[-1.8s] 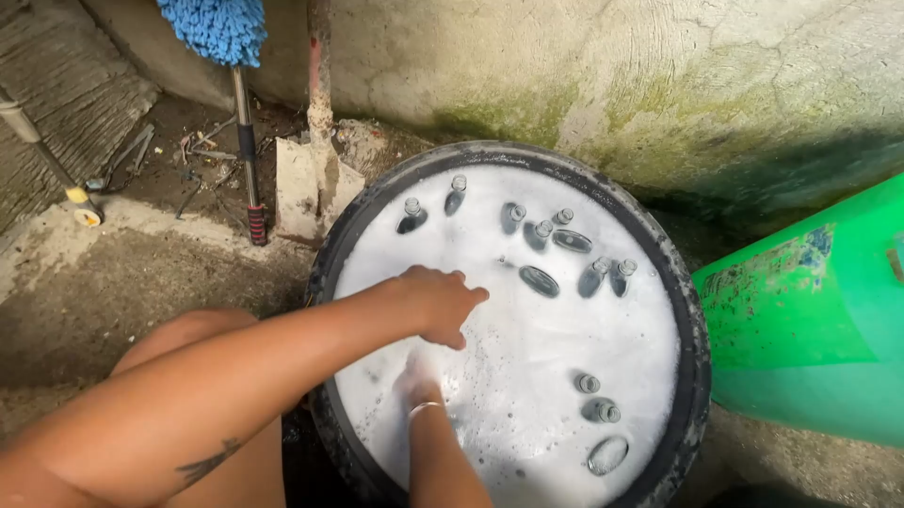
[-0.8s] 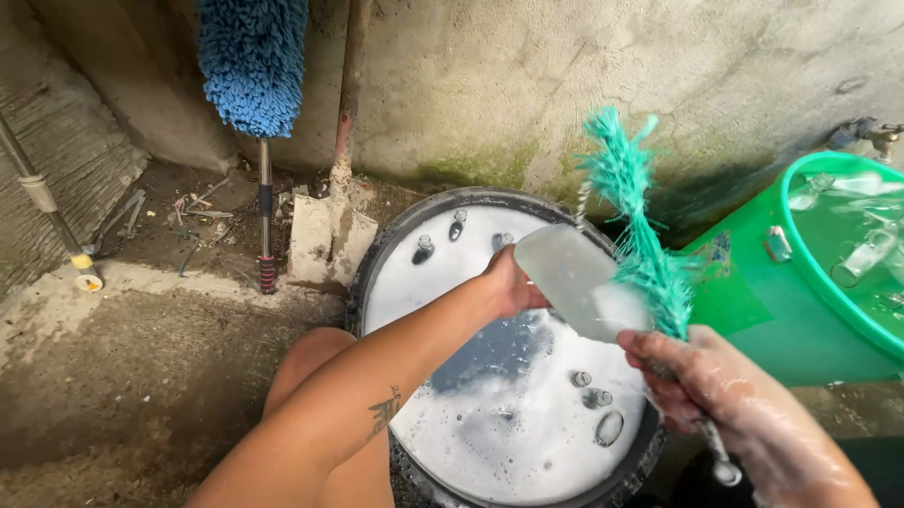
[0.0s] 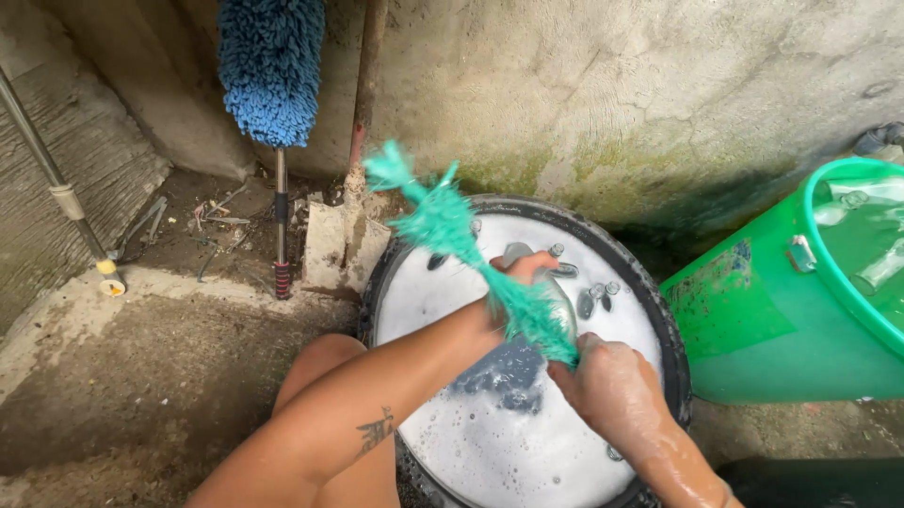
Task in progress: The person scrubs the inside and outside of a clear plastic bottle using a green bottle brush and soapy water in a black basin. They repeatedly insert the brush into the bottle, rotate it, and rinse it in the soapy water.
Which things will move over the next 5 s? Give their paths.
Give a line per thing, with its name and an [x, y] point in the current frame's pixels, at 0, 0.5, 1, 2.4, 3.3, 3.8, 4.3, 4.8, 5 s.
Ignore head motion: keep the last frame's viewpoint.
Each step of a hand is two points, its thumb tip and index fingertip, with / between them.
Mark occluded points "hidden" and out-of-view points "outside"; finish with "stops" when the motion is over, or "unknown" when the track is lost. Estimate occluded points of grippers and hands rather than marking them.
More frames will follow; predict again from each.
clear flat bottle: [551, 302] [491, 230] [451, 206] [449, 205] [452, 209] [440, 203] [453, 216] [461, 217] [467, 225]
green bottle brush: [511, 294] [622, 305] [626, 322] [641, 310] [599, 331] [557, 330] [523, 322] [519, 331] [515, 333]
left hand: [554, 260]/[529, 268] [475, 184]/[471, 193] [433, 167]/[391, 177] [423, 170]/[398, 197] [442, 177]/[387, 178] [434, 170]/[380, 164] [460, 178]/[410, 163] [466, 188]/[421, 169] [472, 190]/[427, 170]
right hand: [553, 367]/[588, 363] [638, 368]/[657, 356] [666, 373]/[682, 348] [695, 366]/[699, 348] [643, 377]/[649, 359] [587, 373]/[594, 369] [553, 364]/[547, 380] [540, 378]/[549, 405] [538, 380]/[543, 404]

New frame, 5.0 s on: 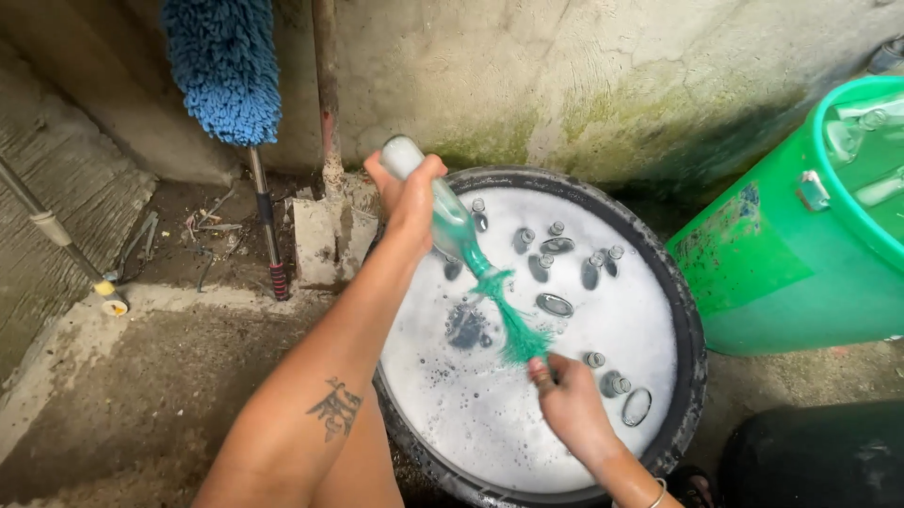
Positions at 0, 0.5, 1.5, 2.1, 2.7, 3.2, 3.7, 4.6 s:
clear flat bottle: [442, 207] [466, 218] [510, 222] [532, 245] [539, 256] [509, 243] [589, 220] [555, 241]
green bottle brush: [508, 313] [526, 312] [584, 280] [619, 303] [613, 310] [585, 299] [654, 286] [637, 301]
left hand: [441, 170]/[395, 155] [464, 178]/[420, 161] [493, 164]/[456, 167] [502, 173]/[456, 210] [511, 175]/[467, 212] [491, 171]/[465, 200] [297, 317]/[321, 353] [449, 144]/[461, 207]
right hand: [536, 360]/[543, 383] [553, 360]/[558, 383] [618, 305]/[631, 292] [651, 329]/[677, 314] [651, 339]/[676, 331] [628, 325]/[644, 321] [679, 313]/[686, 318] [680, 333]/[695, 329]

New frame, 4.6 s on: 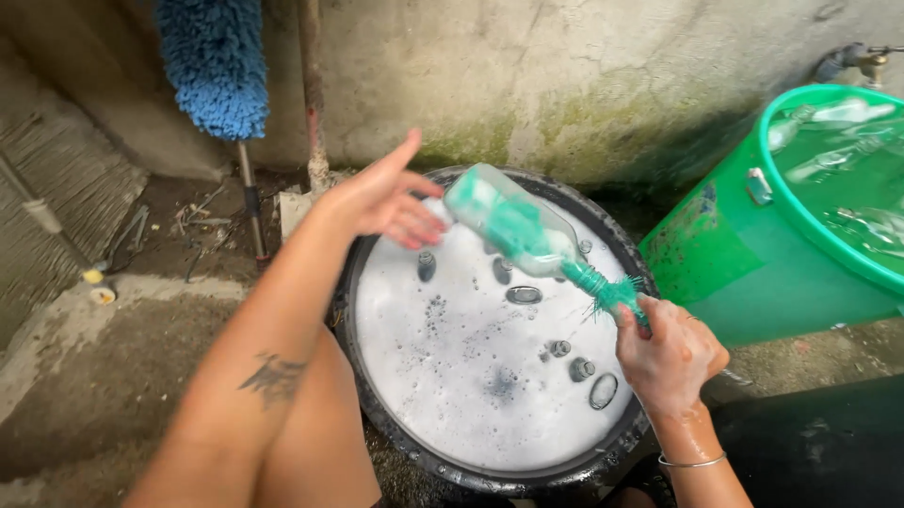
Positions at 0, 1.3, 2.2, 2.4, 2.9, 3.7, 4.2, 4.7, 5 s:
clear flat bottle: [514, 224] [494, 259] [505, 268] [506, 264] [500, 271] [506, 237] [503, 245] [509, 262] [522, 255]
green bottle brush: [588, 279] [599, 312] [578, 328] [567, 336] [579, 331] [618, 289] [617, 303] [586, 317] [600, 309]
left hand: [412, 129]/[430, 193] [486, 197]/[470, 220] [497, 188]/[465, 217] [486, 181]/[483, 215] [482, 198]/[484, 223] [464, 163]/[446, 197] [462, 165]/[434, 198] [466, 173]/[442, 208] [466, 167]/[449, 205]
right hand: [625, 307]/[639, 304] [642, 301]/[657, 347] [624, 321]/[633, 359] [609, 338]/[616, 375] [632, 327]/[629, 366] [677, 295]/[678, 345] [674, 297]/[673, 337] [634, 305]/[644, 347] [650, 297]/[653, 345]

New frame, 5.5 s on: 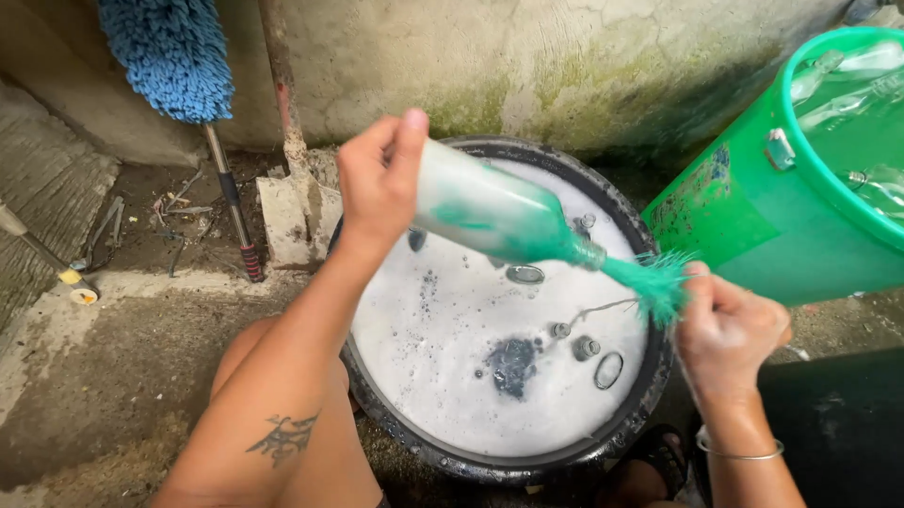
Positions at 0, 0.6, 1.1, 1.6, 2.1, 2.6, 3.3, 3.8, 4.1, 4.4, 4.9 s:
clear flat bottle: [494, 210] [555, 257] [511, 258] [522, 273] [498, 247] [465, 234] [500, 251] [499, 254] [508, 248] [503, 255] [479, 263]
green bottle brush: [624, 272] [651, 298] [646, 313] [606, 319] [615, 298] [586, 292] [604, 304] [598, 307] [614, 298] [602, 298] [606, 307]
left hand: [422, 124]/[413, 169] [469, 173]/[485, 216] [498, 192]/[483, 211] [501, 205]/[481, 202] [478, 181]/[464, 190] [449, 160]/[441, 174] [486, 185]/[472, 201] [488, 182]/[474, 199] [483, 174]/[474, 195] [479, 176]/[466, 195] [453, 192]/[447, 207]
right hand: [690, 269]/[695, 331] [717, 284]/[705, 333] [728, 301]/[734, 356] [667, 299]/[676, 341] [674, 292]/[679, 342] [653, 283]/[650, 324] [664, 297]/[665, 331] [659, 298]/[656, 328] [678, 287]/[678, 316] [660, 281]/[661, 312] [680, 293]/[686, 346]

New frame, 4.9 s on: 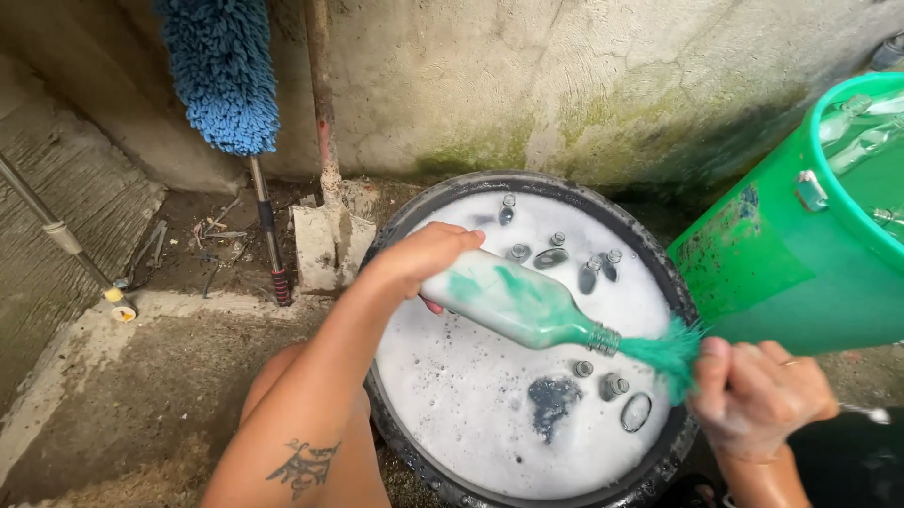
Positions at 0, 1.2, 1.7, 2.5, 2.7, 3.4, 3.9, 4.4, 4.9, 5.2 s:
clear flat bottle: [508, 299] [534, 293] [542, 303] [547, 303] [561, 294] [548, 325] [560, 306] [513, 315] [516, 304] [519, 298]
green bottle brush: [638, 349] [666, 344] [631, 354] [629, 357] [647, 349] [648, 373] [649, 353] [613, 355] [608, 350] [615, 353]
left hand: [485, 230]/[477, 243] [502, 221]/[503, 240] [490, 238]/[512, 251] [491, 228]/[501, 259] [496, 213]/[515, 253] [514, 242]/[519, 263] [488, 233]/[517, 249] [479, 215]/[494, 263] [498, 222]/[492, 227] [454, 227]/[497, 236]
right hand: [716, 338]/[724, 393] [740, 330]/[736, 372] [673, 340]/[692, 390] [666, 349]/[692, 395] [691, 340]/[715, 403] [703, 349]/[707, 407] [693, 354]/[688, 395] [665, 338]/[677, 399] [652, 337]/[669, 394] [657, 341]/[678, 398]

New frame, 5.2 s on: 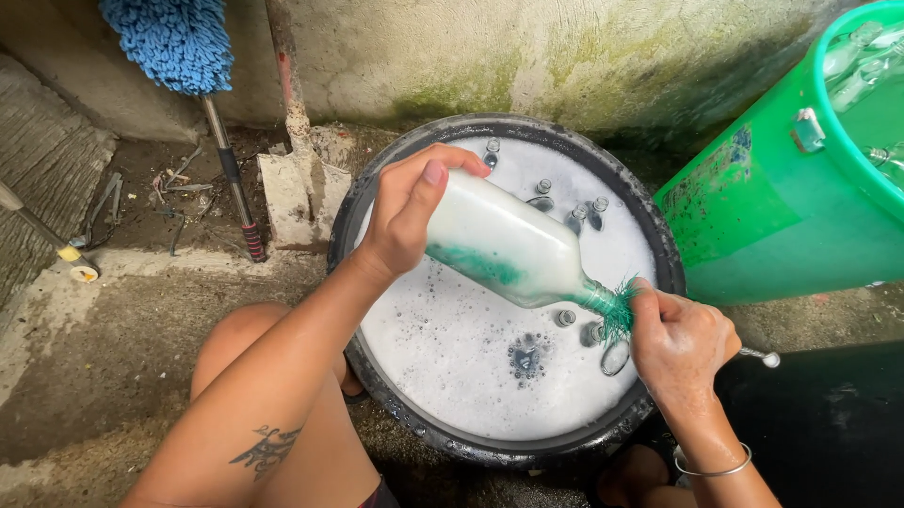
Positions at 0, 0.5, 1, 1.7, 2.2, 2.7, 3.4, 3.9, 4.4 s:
clear flat bottle: [504, 243] [522, 232] [499, 251] [502, 240] [496, 245] [502, 227] [484, 256] [519, 202] [483, 237]
green bottle brush: [602, 301] [616, 285] [602, 296] [587, 304] [596, 295] [589, 296] [579, 296] [592, 292] [573, 300]
left hand: [432, 164]/[481, 176] [446, 159]/[486, 174] [470, 162]/[471, 214] [459, 152]/[452, 183] [444, 123]/[479, 190] [463, 139]/[471, 112] [444, 129]/[474, 190] [486, 153]/[482, 110] [445, 137]/[448, 184]
right hand: [644, 287]/[663, 343] [653, 288]/[646, 318] [667, 278]/[664, 336] [619, 294]/[611, 334] [646, 286]/[653, 336] [639, 270]/[609, 301] [629, 287]/[651, 343] [616, 280]/[622, 319] [586, 315]/[612, 337]

